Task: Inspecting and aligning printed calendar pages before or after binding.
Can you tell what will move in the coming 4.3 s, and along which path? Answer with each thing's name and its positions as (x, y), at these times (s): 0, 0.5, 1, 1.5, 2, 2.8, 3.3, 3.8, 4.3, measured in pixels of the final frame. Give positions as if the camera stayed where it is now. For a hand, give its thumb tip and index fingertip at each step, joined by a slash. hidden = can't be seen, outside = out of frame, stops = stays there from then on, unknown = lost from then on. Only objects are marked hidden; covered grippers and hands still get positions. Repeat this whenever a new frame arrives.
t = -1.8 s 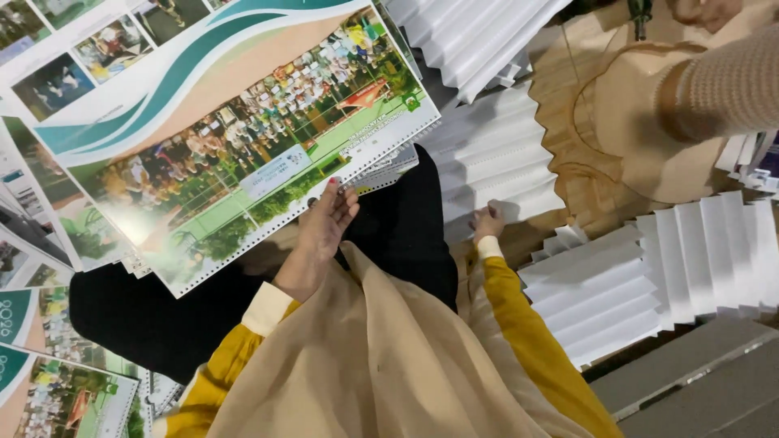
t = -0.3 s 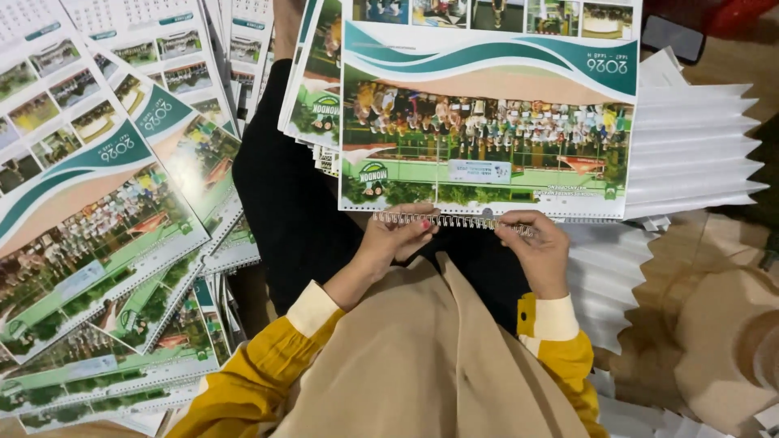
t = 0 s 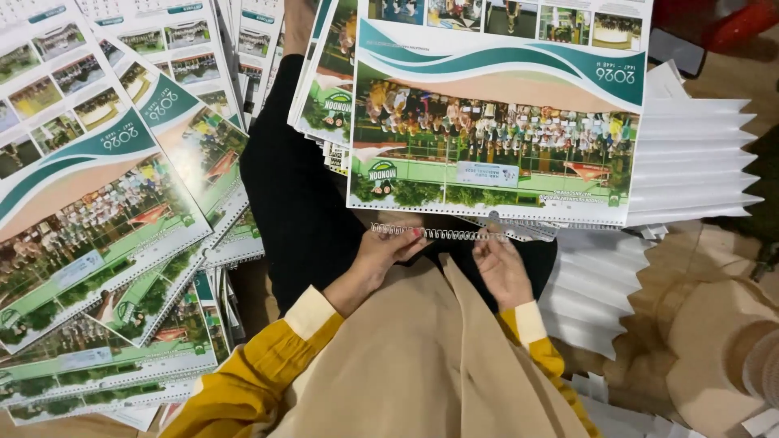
2026 wall calendar with teal wave: (497, 103) (501, 107) (499, 111) (497, 112) (495, 113) (503, 110) (502, 105) (450, 106) (402, 120)
white wire binding coil: (438, 232) (429, 213) (425, 214) (425, 215) (422, 215) (424, 211) (422, 215) (296, 194) (238, 163)
left hand: (416, 232)/(416, 224) (398, 204)/(393, 213) (393, 206)/(388, 214) (395, 206)/(392, 215) (396, 204)/(393, 216) (385, 210)/(378, 206) (412, 215)/(405, 219) (324, 197)/(330, 199) (333, 204)/(333, 202)
right hand: (490, 239)/(490, 229) (474, 213)/(470, 220) (471, 212)/(469, 221) (474, 213)/(472, 222) (471, 213)/(468, 224) (476, 208)/(480, 214) (473, 214)/(478, 228) (561, 272)/(531, 247) (440, 249)/(437, 232)

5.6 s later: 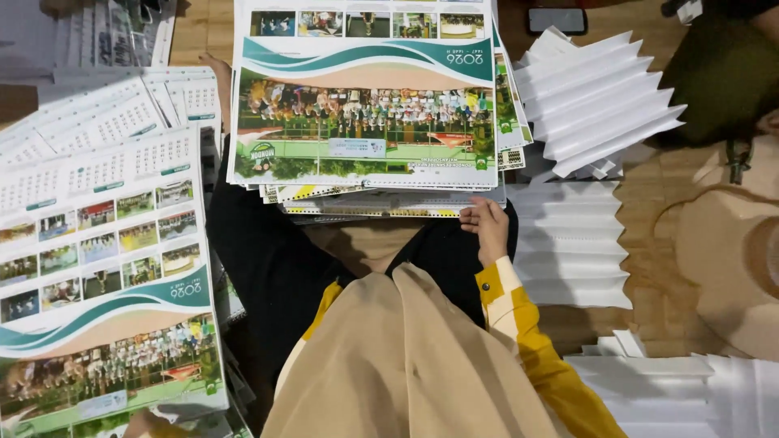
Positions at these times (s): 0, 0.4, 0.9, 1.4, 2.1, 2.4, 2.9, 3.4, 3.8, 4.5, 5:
2026 wall calendar with teal wave: (97, 298) (151, 174) stops
2026 wall calendar with teal wave: (368, 85) (348, 83) (366, 48) (362, 45) (346, 49) (352, 55) (358, 32) (365, 32) (384, 17) (386, 30) (373, 15)
left hand: (50, 384)/outside (228, 193)/(172, 187) (416, 193)/(425, 165) (420, 189)/(420, 154) (422, 188)/(418, 161) (422, 190)/(425, 178) (418, 168)/(420, 162) (427, 178)/(427, 171) (425, 163)/(438, 154) (445, 187)/(445, 178) (411, 114)/(422, 97)
right hand: (481, 203)/(472, 201) (480, 189)/(499, 180) (480, 180)/(486, 175) (478, 177)/(482, 164) (477, 183)/(477, 173) (478, 187)/(476, 180) (469, 198)/(469, 198) (475, 202)/(481, 196) (498, 177)/(489, 166) (489, 187)/(494, 180) (488, 198)/(495, 183)

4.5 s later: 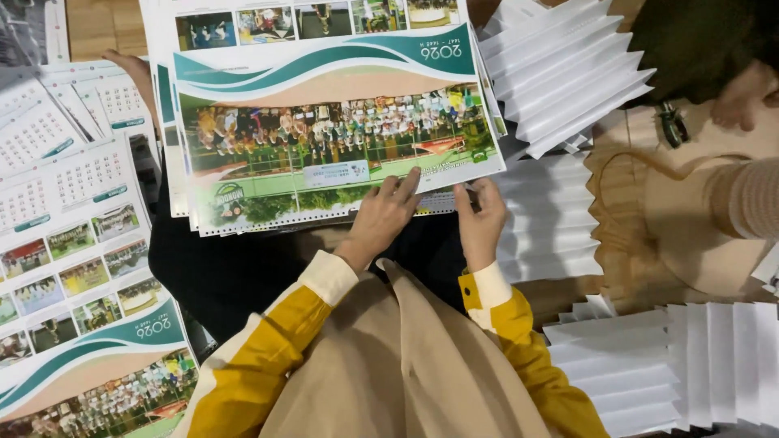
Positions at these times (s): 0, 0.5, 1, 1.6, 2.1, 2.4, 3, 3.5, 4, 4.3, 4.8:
2026 wall calendar with teal wave: (329, 103) (320, 111) (321, 94) (318, 102) (316, 87) (313, 82) (316, 90) (288, 71) (335, 144) (342, 112) (323, 103)
left hand: (417, 198)/(416, 189) (371, 137)/(380, 118) (385, 142)/(402, 122) (329, 121)/(346, 89) (227, 125)/(196, 88) (280, 129)/(286, 99) (411, 198)/(411, 189) (274, 107)/(252, 66) (428, 327)/(432, 258) (198, 224)/(181, 220) (179, 173)/(173, 183)
right hand: (463, 188)/(468, 179) (463, 199)/(469, 181) (454, 182)/(458, 170) (439, 181)/(444, 200) (440, 183)/(436, 191) (443, 183)/(436, 190) (442, 186)/(430, 176) (490, 182)/(469, 169) (486, 204)/(483, 184) (482, 179)/(482, 171) (457, 160)/(469, 148)

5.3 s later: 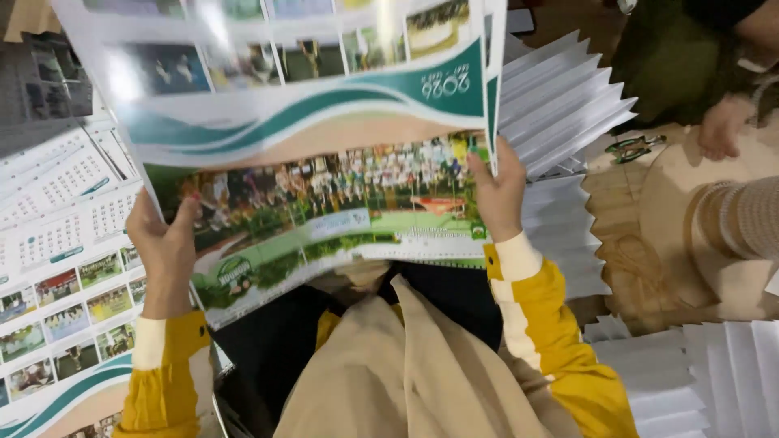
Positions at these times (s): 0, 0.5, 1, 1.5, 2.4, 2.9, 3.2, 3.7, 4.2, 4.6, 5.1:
2026 wall calendar with teal wave: (310, 128) (311, 75) (328, 69) (330, 67) (344, 120) (346, 186) (355, 183) (345, 178) (332, 154) (331, 149) (343, 151)
left hand: (191, 196)/(177, 180) (151, 107)/(111, 88) (102, 84)/(56, 44) (86, 39)/(52, 19) (193, 165)/(170, 154) (234, 240)/(205, 221) (256, 305)/(222, 266) (252, 295)/(215, 254) (247, 282)/(216, 241) (259, 255)/(213, 210) (359, 268)/(351, 217)
right hand: (466, 152)/(470, 136) (468, 100)/(491, 93) (479, 83)/(510, 44) (521, 35)/(544, 32) (495, 149)/(505, 141) (472, 199)/(486, 176) (478, 241)/(492, 208) (468, 243)/(486, 196) (466, 242)/(487, 197) (518, 252)/(532, 241) (520, 274)/(523, 256)

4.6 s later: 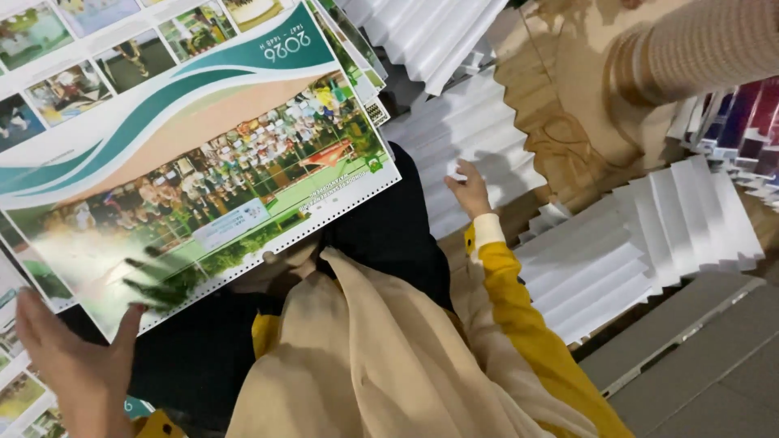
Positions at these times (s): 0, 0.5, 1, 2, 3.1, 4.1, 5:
2026 wall calendar with teal wave: (183, 134) (190, 136) (191, 135) (205, 164) stops
left hand: (131, 308)/(23, 289) (259, 278)/(220, 227) (291, 265)/(268, 220) (324, 240)/(327, 230) (321, 227)/(327, 231) (316, 228)/(315, 235) (319, 229)/(315, 244)
right hand: (446, 177)/(458, 160) (458, 193)/(457, 174) (447, 163)/(447, 156) (390, 212)/(387, 202) (385, 193)/(390, 199) (385, 190)/(388, 195) (386, 184)/(386, 190)

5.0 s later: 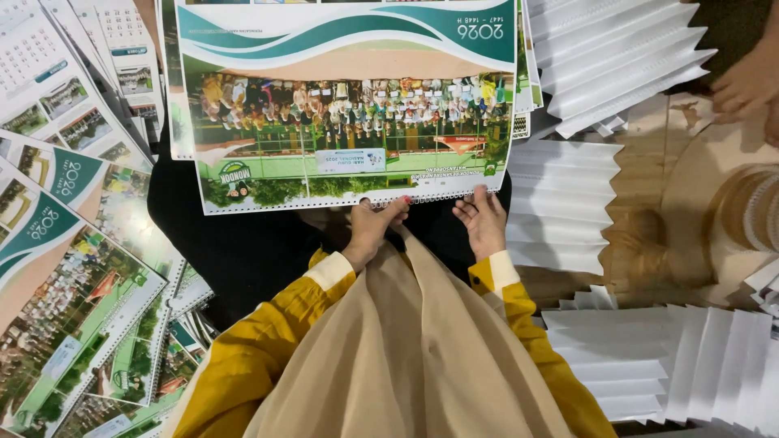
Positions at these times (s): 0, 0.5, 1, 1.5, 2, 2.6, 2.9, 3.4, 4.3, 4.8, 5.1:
2026 wall calendar with teal wave: (347, 95) (346, 93) (352, 88) (344, 68) (344, 68) (344, 68) (344, 68) (346, 65) stops
white wire binding coil: hidden hidden hidden hidden (632, 202) (359, 209) (309, 226) (286, 212) (292, 207) stops
left hand: (408, 197)/(395, 208) (397, 192)/(378, 204) (410, 202)/(402, 205) (416, 216)/(413, 210) (438, 246)/(449, 230) (307, 216)/(320, 203) (285, 229)/(290, 216) (263, 209)/(269, 213) (259, 204)/(266, 212) stops
right hand: (480, 188)/(476, 193) (483, 191)/(482, 194) (526, 195)/(528, 184) (507, 196)/(518, 189) (643, 204)/(667, 206) (422, 199)/(426, 190) (371, 216)/(369, 213) (339, 198)/(347, 208) stops

